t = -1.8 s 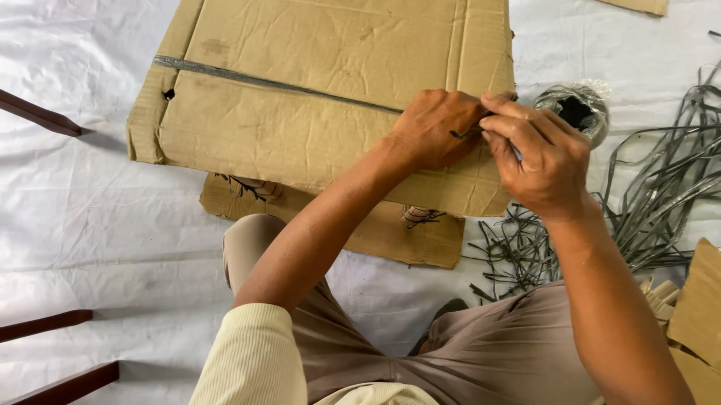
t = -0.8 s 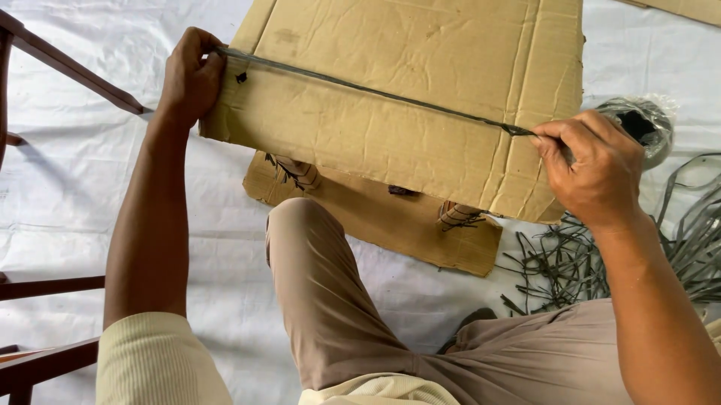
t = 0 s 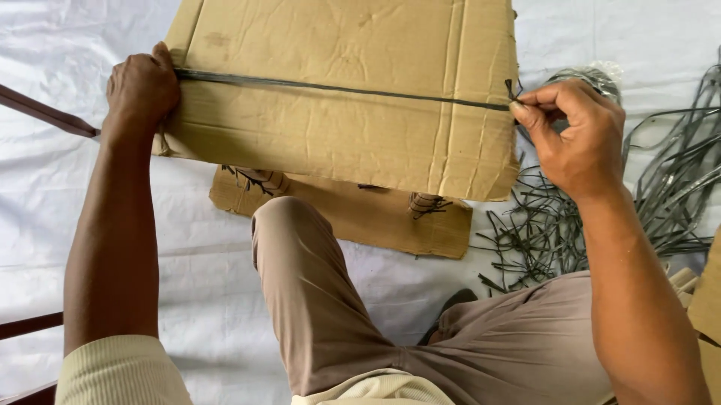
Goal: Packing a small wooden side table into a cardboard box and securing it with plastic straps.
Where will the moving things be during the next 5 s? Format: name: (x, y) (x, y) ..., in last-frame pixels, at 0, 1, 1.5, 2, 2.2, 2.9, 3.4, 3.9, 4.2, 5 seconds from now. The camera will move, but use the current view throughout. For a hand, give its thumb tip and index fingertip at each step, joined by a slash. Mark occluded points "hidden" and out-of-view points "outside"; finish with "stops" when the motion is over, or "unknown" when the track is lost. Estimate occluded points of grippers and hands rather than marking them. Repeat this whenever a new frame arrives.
gray plastic strap: (344, 89) (317, 91) (318, 86) (319, 83) (319, 84) (318, 81) (317, 81) (307, 90) stops
left hand: (161, 44)/(166, 82) (494, 110)/(491, 100) (490, 107)/(494, 93) (494, 106)/(498, 96) (492, 108)/(494, 97) (485, 98)/(495, 82) (502, 114)/(511, 97) (490, 91)/(485, 80) (492, 78)/(480, 78) (489, 119)/(498, 108)
right hand: (522, 105)/(530, 105) (517, 105)/(521, 102) (511, 109)/(511, 100) (521, 104)/(523, 102) (507, 112)/(517, 107) (505, 109)/(506, 104) (519, 102)/(510, 110) (503, 110)/(500, 104) (491, 112)/(489, 106) (498, 138)/(492, 126)

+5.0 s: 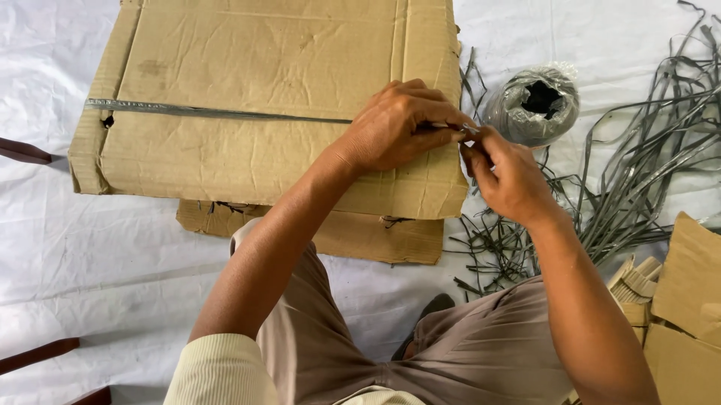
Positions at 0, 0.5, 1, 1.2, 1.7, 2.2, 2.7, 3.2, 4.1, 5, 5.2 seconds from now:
left hand: (456, 134)/(464, 122) (463, 134)/(452, 130) (461, 129)/(449, 128) (459, 119)/(445, 122) (460, 117)/(457, 110) (465, 107)/(466, 93) (453, 125)/(464, 105) (446, 128)/(453, 118) stops
right hand: (467, 149)/(462, 138) (485, 134)/(479, 123) (470, 145)/(466, 143) (476, 145)/(466, 142) (481, 130)/(471, 125) (467, 132)/(461, 129) (466, 128)/(458, 130) (464, 125)/(465, 133) (460, 127)/(462, 123) (465, 127)/(458, 124) (465, 128)/(456, 125)

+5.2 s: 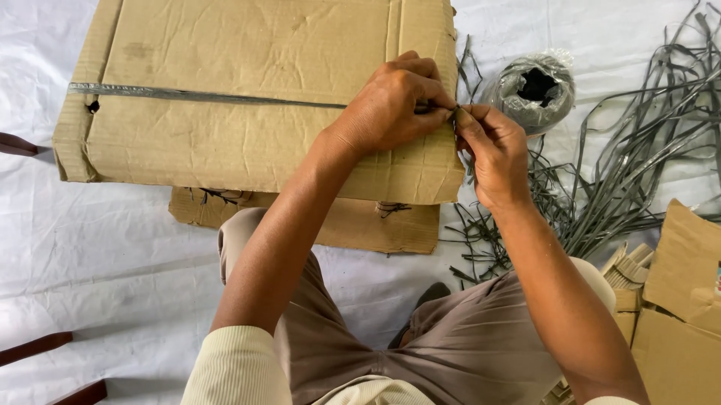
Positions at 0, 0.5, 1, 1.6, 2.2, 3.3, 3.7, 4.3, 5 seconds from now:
gray plastic strap: (264, 100) (262, 101) (259, 100) (263, 98) (286, 106) stops
gray plastic strap: hidden hidden hidden hidden hidden hidden (554, 265) (510, 243) (417, 243)
left hand: (442, 115)/(448, 106) (438, 117)/(435, 109) (437, 119)/(442, 101) (454, 115)/(436, 105) (491, 241)/(481, 235) (430, 275)/(429, 270) (430, 274)/(429, 269) (462, 259)/(458, 247) (331, 216)/(342, 219)
right hand: (464, 118)/(456, 116) (463, 138)/(466, 136) (464, 150)/(465, 144) (465, 154)/(465, 145) (483, 213)/(484, 212) (530, 280)/(527, 274) (546, 276)/(541, 266) (492, 243)/(497, 237) (340, 238)/(348, 236)

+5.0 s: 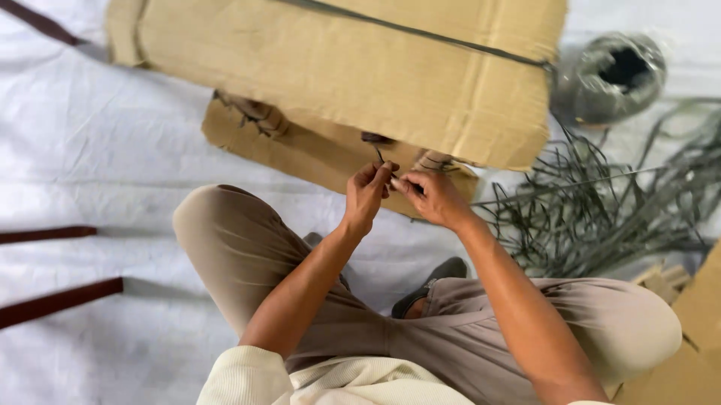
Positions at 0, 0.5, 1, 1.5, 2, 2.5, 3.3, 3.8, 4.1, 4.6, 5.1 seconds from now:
gray plastic strap: (473, 204) (362, 147) (436, 155) (399, 141) (219, 86) (333, 142) (316, 147) (312, 156) (307, 148) (334, 151) (554, 60)
left hand: (387, 163)/(396, 169) (223, 79)/(239, 85) (241, 36)/(248, 41) (185, 16)/(194, 17) (243, 106)/(256, 122) (408, 139)/(413, 145) (391, 123)/(399, 138) (391, 124)/(391, 136) (376, 127)/(375, 121) (405, 142)/(410, 126) (300, 131)/(301, 124)
right hand: (395, 186)/(401, 186) (346, 140)/(341, 145) (330, 70)/(334, 73) (304, 73)/(300, 80) (391, 128)/(388, 128) (419, 155)/(421, 156) (443, 142)/(442, 147) (447, 148)/(446, 148) (492, 140)/(498, 122) (499, 118)/(490, 101) (580, 42)/(601, 22)

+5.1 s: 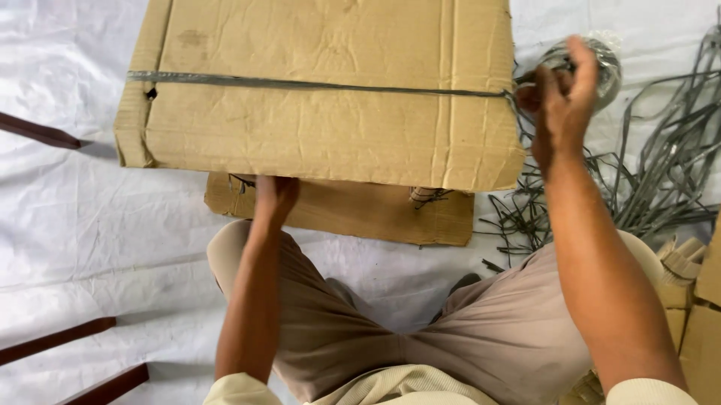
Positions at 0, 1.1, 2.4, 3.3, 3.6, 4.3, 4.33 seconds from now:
gray plastic strap: (518, 81) (190, 2) (304, 7) (295, 3) (296, 8) stops
right hand: (538, 66)/(553, 46) (485, 36)/(496, 37) outside outside outside outside/(501, 5) (490, 1)/(497, 9)

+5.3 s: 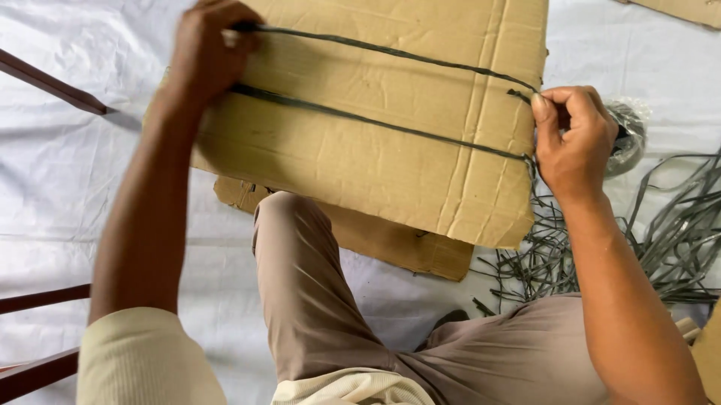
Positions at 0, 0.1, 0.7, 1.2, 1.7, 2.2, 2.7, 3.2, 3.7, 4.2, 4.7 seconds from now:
gray plastic strap: (377, 48) (373, 51) (370, 51) (358, 49) (354, 54) (350, 59) stops
left hand: (253, 38)/(258, 27) (203, 28)/(209, 15) (183, 21)/(195, 9) (534, 133)/(524, 96) (543, 91)/(512, 94) (535, 75)/(503, 84) (550, 76)/(523, 86) (535, 106)/(529, 89) (537, 100)/(534, 94) (537, 96)/(528, 93) (537, 93)/(526, 90)
right hand: (538, 101)/(544, 107) (540, 103)/(546, 110) (565, 105)/(569, 116) (557, 89)/(559, 98) (550, 81)/(539, 96) (524, 96)/(533, 95) (493, 102)/(494, 85) (494, 104)/(498, 85) (507, 111)/(499, 118) (530, 108)/(524, 111) (536, 110)/(530, 118)

